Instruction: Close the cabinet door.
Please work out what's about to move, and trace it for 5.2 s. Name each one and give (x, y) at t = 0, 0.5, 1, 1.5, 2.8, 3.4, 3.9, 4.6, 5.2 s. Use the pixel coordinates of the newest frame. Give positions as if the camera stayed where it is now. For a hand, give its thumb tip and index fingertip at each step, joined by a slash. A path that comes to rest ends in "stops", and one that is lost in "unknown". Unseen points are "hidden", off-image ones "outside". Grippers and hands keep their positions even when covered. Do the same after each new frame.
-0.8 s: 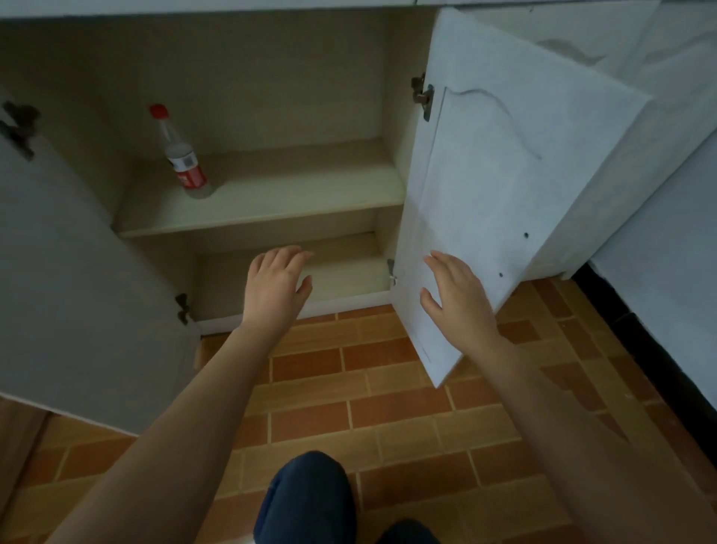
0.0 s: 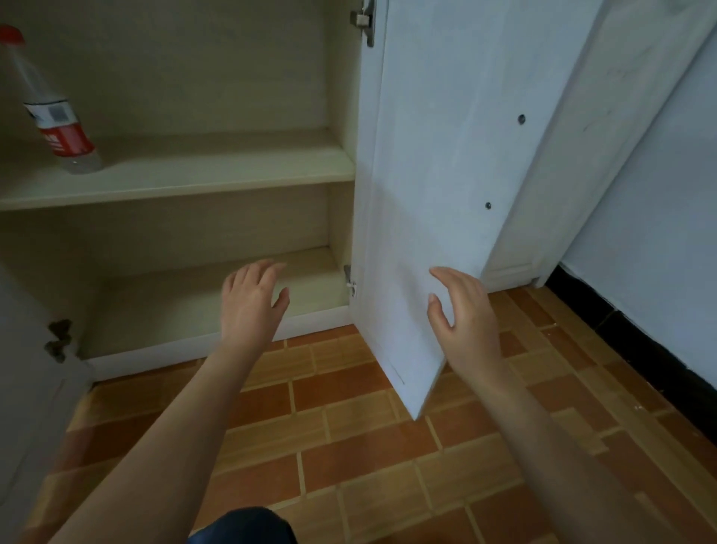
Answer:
white cabinet door with scuff marks: (443, 168) (435, 176) (433, 174) (414, 177) (311, 166) (299, 157) (293, 145) (289, 142) (267, 146)
left hand: (284, 290)/(278, 267) (324, 274)/(319, 250) (309, 278)/(303, 255) (267, 280)/(257, 257) (151, 264)/(136, 241) (169, 227)/(142, 185) (189, 216)/(154, 167) (170, 220)/(137, 173) outside
right hand: (433, 292)/(429, 271) (472, 292)/(498, 254) (467, 295)/(481, 255) (427, 316)/(443, 267) (281, 310)/(262, 251) (262, 268)/(239, 219) (259, 256)/(232, 210) (243, 251)/(225, 211) (136, 315)/(122, 265)

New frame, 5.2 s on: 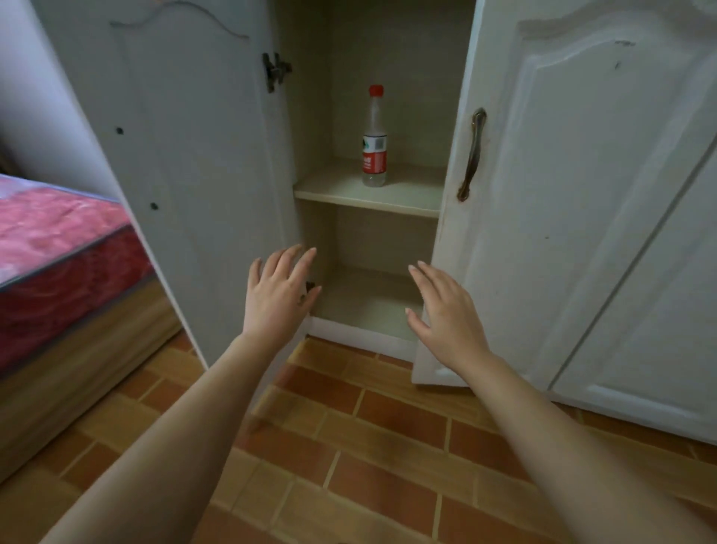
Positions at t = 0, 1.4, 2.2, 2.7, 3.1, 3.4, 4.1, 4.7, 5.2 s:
white cabinet door with scuff marks: (566, 213) (566, 213) (566, 213) (566, 213) (566, 213) (514, 165) (522, 162) (526, 158) (530, 158)
white cabinet door with sticker: (202, 179) (182, 186) (252, 192) (319, 183) (338, 172) (339, 164) (348, 155) stops
left hand: (316, 286)/(309, 248) (158, 241)/(140, 211) (243, 254)/(254, 217) (333, 240)/(334, 199) (370, 230)/(374, 190) (382, 228)/(386, 188) (396, 221)/(400, 180) (400, 220)/(401, 177) (403, 218)/(402, 174)
right hand: (406, 306)/(410, 265) (242, 301)/(240, 267) (283, 311)/(287, 281) (351, 294)/(370, 244) (386, 282)/(404, 227) (413, 265)/(419, 219) (439, 240)/(435, 200) stops

